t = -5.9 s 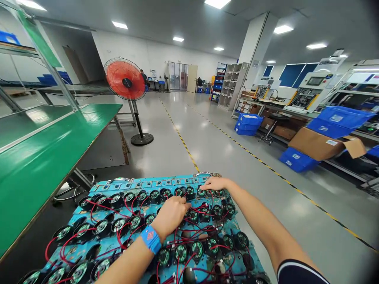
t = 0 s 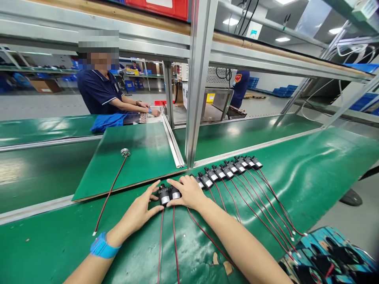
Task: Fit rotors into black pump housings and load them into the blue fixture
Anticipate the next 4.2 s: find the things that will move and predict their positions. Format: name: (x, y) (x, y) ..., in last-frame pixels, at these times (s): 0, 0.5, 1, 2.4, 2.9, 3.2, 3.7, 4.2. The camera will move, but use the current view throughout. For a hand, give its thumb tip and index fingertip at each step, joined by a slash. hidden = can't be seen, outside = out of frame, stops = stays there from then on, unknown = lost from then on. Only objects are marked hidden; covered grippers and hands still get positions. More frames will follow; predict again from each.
bunch of black pumps with red wires: (172, 194) (167, 195) (229, 200) outside outside outside outside outside
right hand: (167, 209)/(167, 181) (159, 210)/(165, 186) (220, 225)/(228, 187) (372, 243)/(372, 246) outside outside outside outside

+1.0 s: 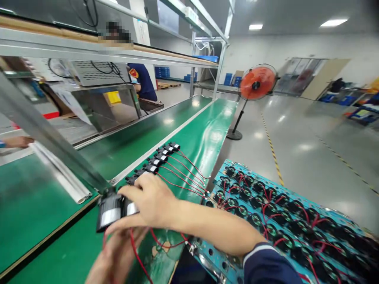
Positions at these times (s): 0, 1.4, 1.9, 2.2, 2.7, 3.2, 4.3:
bunch of black pumps with red wires: (121, 209) (241, 161) (244, 163) stops
right hand: (104, 244)/(122, 196) (237, 159)/(238, 161) (244, 159)/(246, 159) (247, 161)/(247, 158) (242, 162)/(245, 162) (249, 166)/(241, 165) (251, 163)/(248, 162)

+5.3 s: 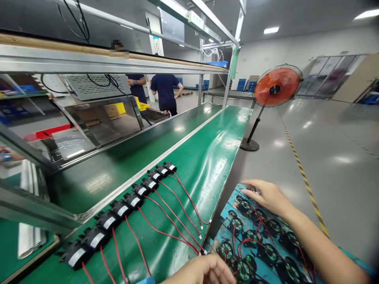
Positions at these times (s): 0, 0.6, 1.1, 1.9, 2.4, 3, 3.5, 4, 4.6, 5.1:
bunch of black pumps with red wires: (163, 171) (158, 174) (183, 180) (178, 175) (213, 175) (322, 231) (307, 225) (309, 226) (317, 228) (313, 228)
left hand: outside (153, 183)/(150, 174) (169, 189)/(172, 180) (167, 187)/(171, 179) (227, 205)/(227, 201) outside outside outside outside outside
right hand: (243, 193)/(240, 187) (154, 183)/(151, 170) (186, 194)/(179, 170) (169, 184)/(174, 171) (210, 168)/(210, 173) (310, 212)/(307, 222) (295, 213)/(297, 219) (304, 213)/(302, 211) outside/(326, 281) (332, 249)/(323, 245)

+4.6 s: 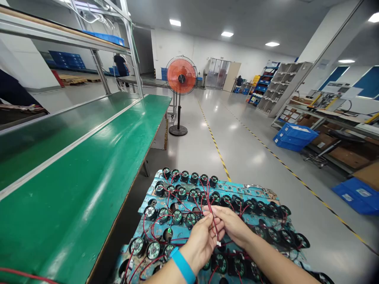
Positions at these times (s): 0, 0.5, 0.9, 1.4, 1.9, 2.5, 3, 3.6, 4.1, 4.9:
bunch of black pumps with red wires: outside outside outside outside outside outside outside outside (141, 169) (234, 185)
left hand: (213, 213)/(215, 215) (222, 242)/(223, 239) (215, 258)/(221, 253) (205, 262)/(209, 260) outside outside outside outside (111, 272)/(139, 245) (244, 241)/(244, 250)
right hand: (211, 208)/(204, 213) (213, 188)/(210, 188) (212, 192)/(215, 190) (215, 194)/(217, 193) (151, 194)/(151, 189) outside outside outside (127, 175)/(140, 167) (221, 182)/(226, 186)

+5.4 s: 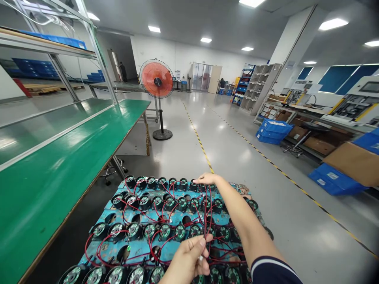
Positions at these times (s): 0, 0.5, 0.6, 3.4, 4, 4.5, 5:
left hand: (207, 238)/(207, 257) (214, 233)/(217, 236) (215, 233)/(218, 235) unknown
right hand: (193, 183)/(198, 185) (196, 179)/(197, 178) (196, 179)/(197, 177) unknown

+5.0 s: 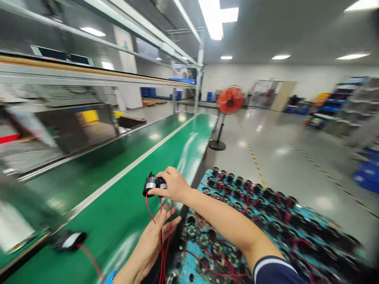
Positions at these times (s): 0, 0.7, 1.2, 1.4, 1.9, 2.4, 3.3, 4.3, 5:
bunch of black pumps with red wires: (157, 185) (363, 207) (335, 204) (336, 204) (333, 205) (346, 201) (343, 201) (335, 205) (339, 205)
left hand: (164, 207)/(167, 203) (330, 252)/(328, 263) (337, 247)/(335, 260) (339, 246)/(338, 259) (339, 246)/(342, 253) (332, 242)/(342, 248) (347, 240)/(359, 244) (340, 241)/(350, 244) (319, 212)/(315, 209)
right hand: (148, 196)/(156, 178) (325, 197)/(326, 208) (302, 202)/(303, 204) (301, 200)/(302, 203) (305, 200)/(304, 200) (322, 204)/(318, 199) unknown

